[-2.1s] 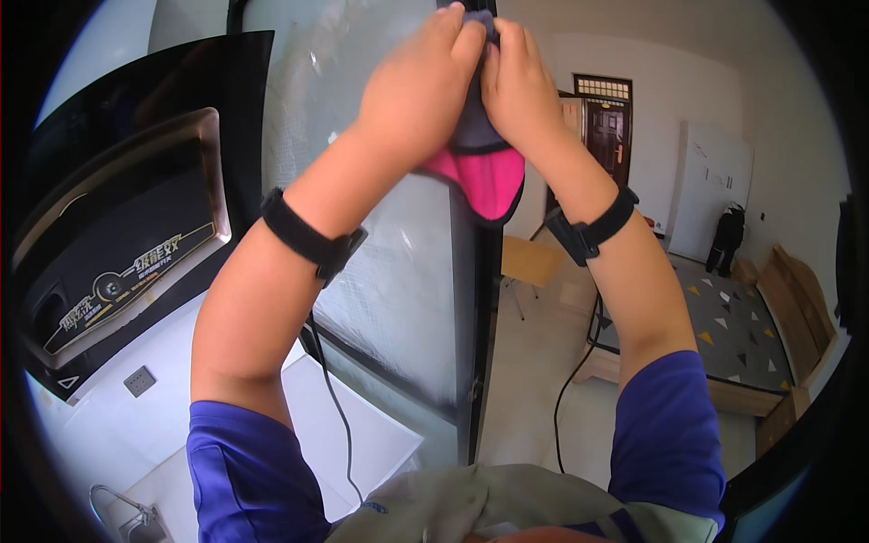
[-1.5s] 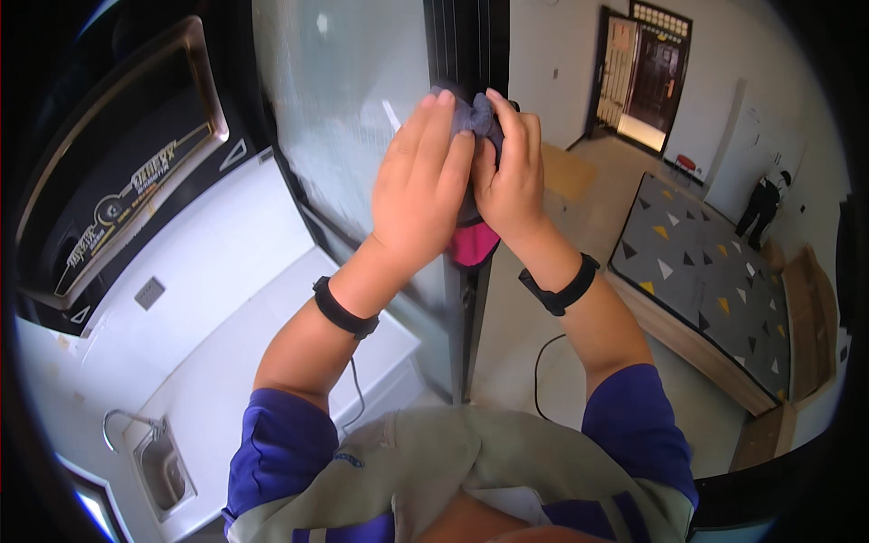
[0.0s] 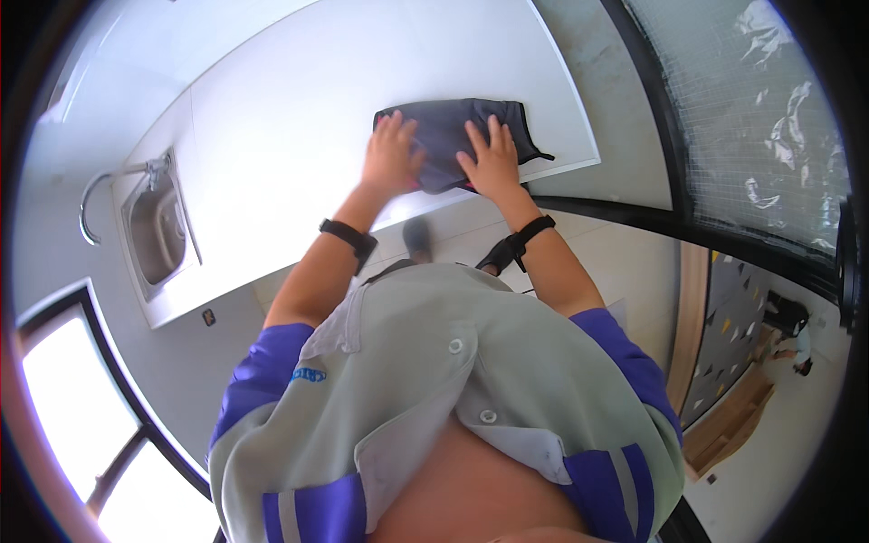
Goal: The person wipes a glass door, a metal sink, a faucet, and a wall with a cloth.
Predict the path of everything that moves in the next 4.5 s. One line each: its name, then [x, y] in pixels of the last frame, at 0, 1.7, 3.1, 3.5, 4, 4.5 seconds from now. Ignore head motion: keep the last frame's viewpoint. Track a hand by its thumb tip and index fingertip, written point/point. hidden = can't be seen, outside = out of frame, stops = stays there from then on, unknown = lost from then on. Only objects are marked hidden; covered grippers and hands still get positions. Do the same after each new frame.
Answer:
gray and pink cleaning cloth: [448, 143] [488, 46] [477, 16] [505, 63] [538, 141] [515, 64]
left hand: [419, 148]/[411, 117] [477, 50]/[466, 32] [479, 23]/outside [499, 63]/[505, 38] [517, 144]/[541, 133] [506, 58]/[530, 47]
right hand: [459, 152]/[471, 120] [483, 40]/[505, 22] outside [522, 48]/[538, 50] [541, 150]/[563, 148] [513, 67]/[542, 64]

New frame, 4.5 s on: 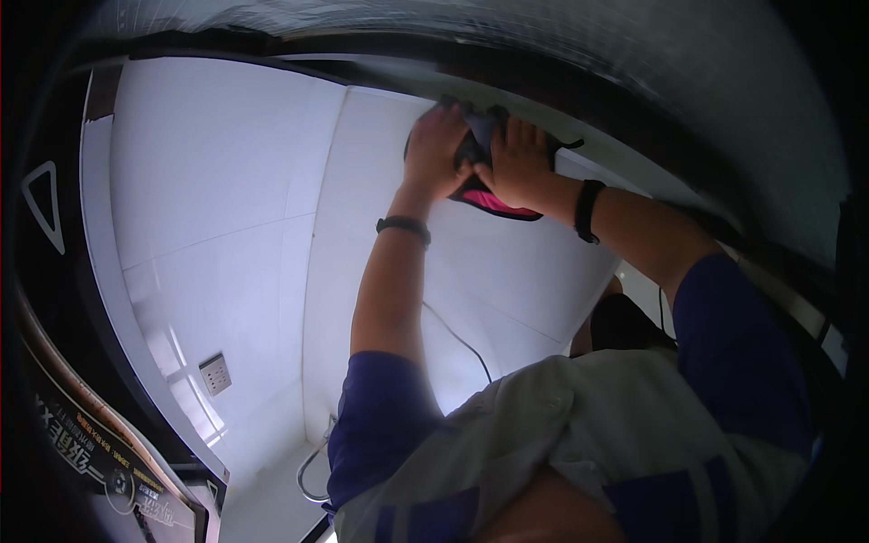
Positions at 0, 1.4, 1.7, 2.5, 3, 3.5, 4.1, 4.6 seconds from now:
gray and pink cleaning cloth: [481, 157] [578, 232] [491, 178] [485, 288] [411, 245] [417, 251] [472, 298] [399, 283]
left hand: [467, 159]/[469, 123] [567, 239]/[561, 199] [486, 187]/[468, 153] [496, 305]/[459, 292] [417, 252]/[387, 243] [428, 254]/[396, 257] [495, 309]/[461, 298] [409, 291]/[382, 286]
right hand: [482, 166]/[497, 125] [576, 267]/[585, 211] [501, 212]/[491, 157] [504, 298]/[482, 271] [422, 244]/[392, 227] [429, 248]/[399, 234] [493, 301]/[453, 286] [408, 276]/[378, 264]

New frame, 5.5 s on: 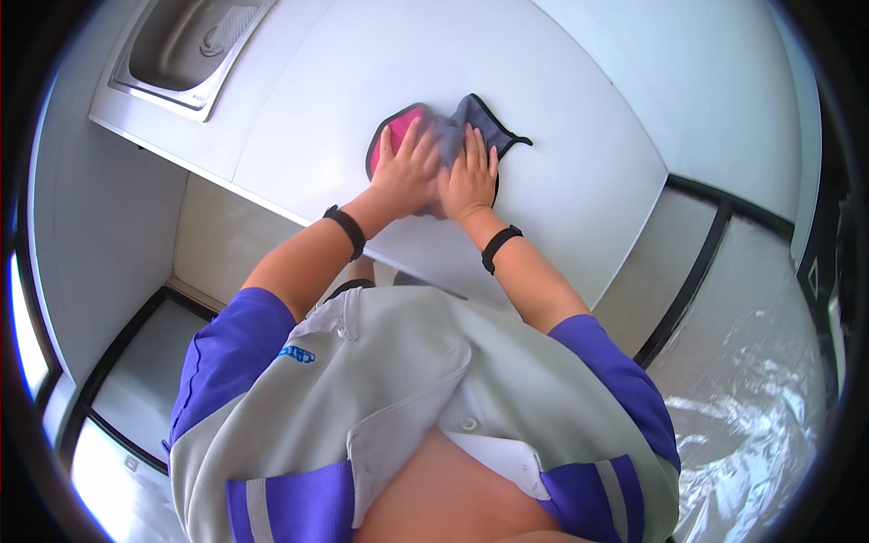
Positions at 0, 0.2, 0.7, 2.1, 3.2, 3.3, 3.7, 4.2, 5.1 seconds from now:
gray and pink cleaning cloth: [441, 152] [450, 112] [466, 56] [307, 98] [189, 108] [196, 115] [265, 156] [220, 124] [223, 138]
left hand: [436, 175]/[437, 137] [453, 131]/[449, 96] [467, 67]/[458, 36] [313, 117]/[288, 90] [194, 118]/[172, 110] [202, 125]/[179, 119] [287, 162]/[248, 162] [228, 126]/[202, 136] [239, 146]/[223, 141]
right hand: [441, 166]/[454, 132] [456, 122]/[468, 90] [475, 57]/[490, 34] [310, 93]/[305, 50] [180, 104]/[174, 95] [190, 113]/[178, 106] [253, 149]/[240, 143] [209, 129]/[207, 119] [221, 142]/[193, 134]

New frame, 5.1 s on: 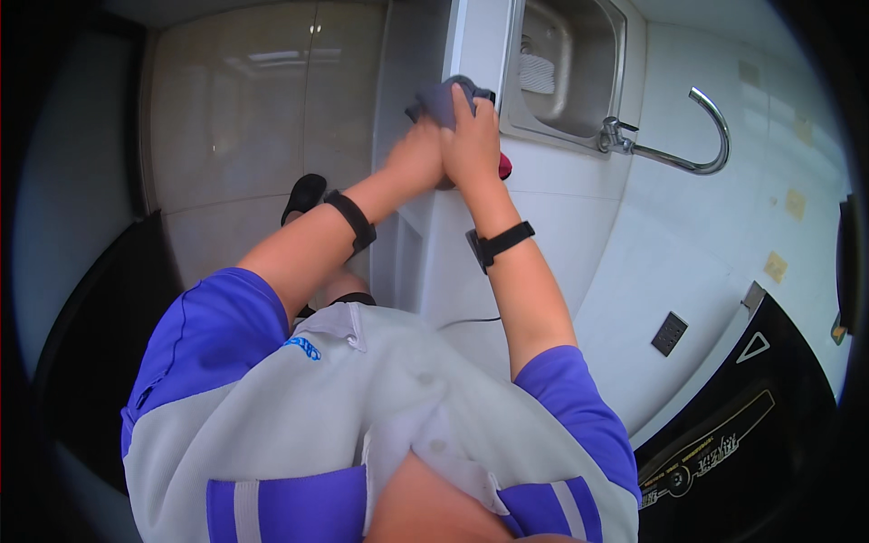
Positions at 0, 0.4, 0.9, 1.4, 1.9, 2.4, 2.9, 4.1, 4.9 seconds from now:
gray and pink cleaning cloth: [455, 125] [455, 133] [448, 162] [454, 98] [454, 189] [465, 91] [473, 27] [454, 179] [473, 22]
left hand: [451, 149]/[441, 115] [452, 158]/[446, 117] [449, 183]/[435, 141] [457, 124]/[455, 82] [440, 223]/[431, 185] [461, 131]/[463, 111] [473, 60]/[471, 38] [449, 216]/[434, 181] [472, 53]/outside
right hand: [450, 123]/[457, 83] [443, 126]/[453, 86] [442, 151]/[444, 114] [446, 86]/[453, 49] [437, 200]/[449, 157] [435, 100]/[437, 51] [452, 27]/outside [435, 176]/[444, 133] [462, 7]/outside

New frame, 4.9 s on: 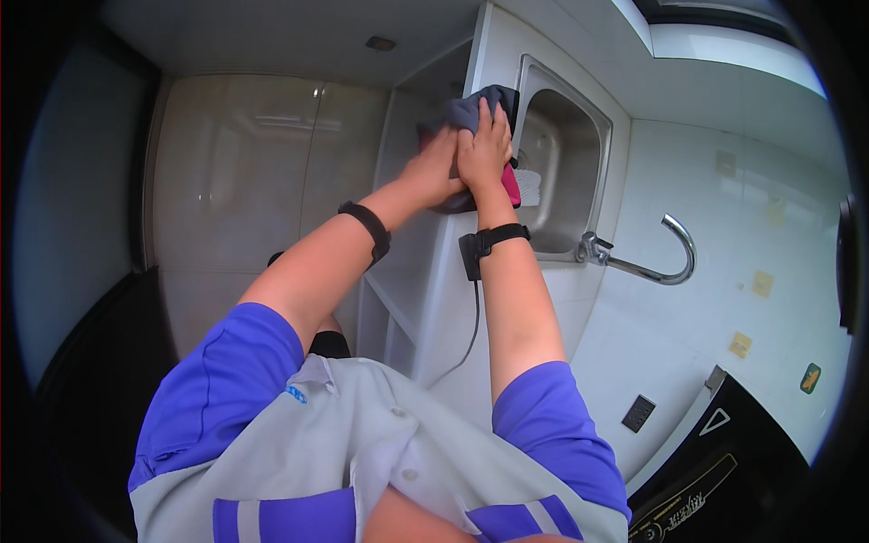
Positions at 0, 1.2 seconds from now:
gray and pink cleaning cloth: [472, 147] [475, 114]
left hand: [469, 181]/[460, 119] [457, 143]/[465, 108]
right hand: [464, 128]/[485, 98] [472, 102]/[477, 85]

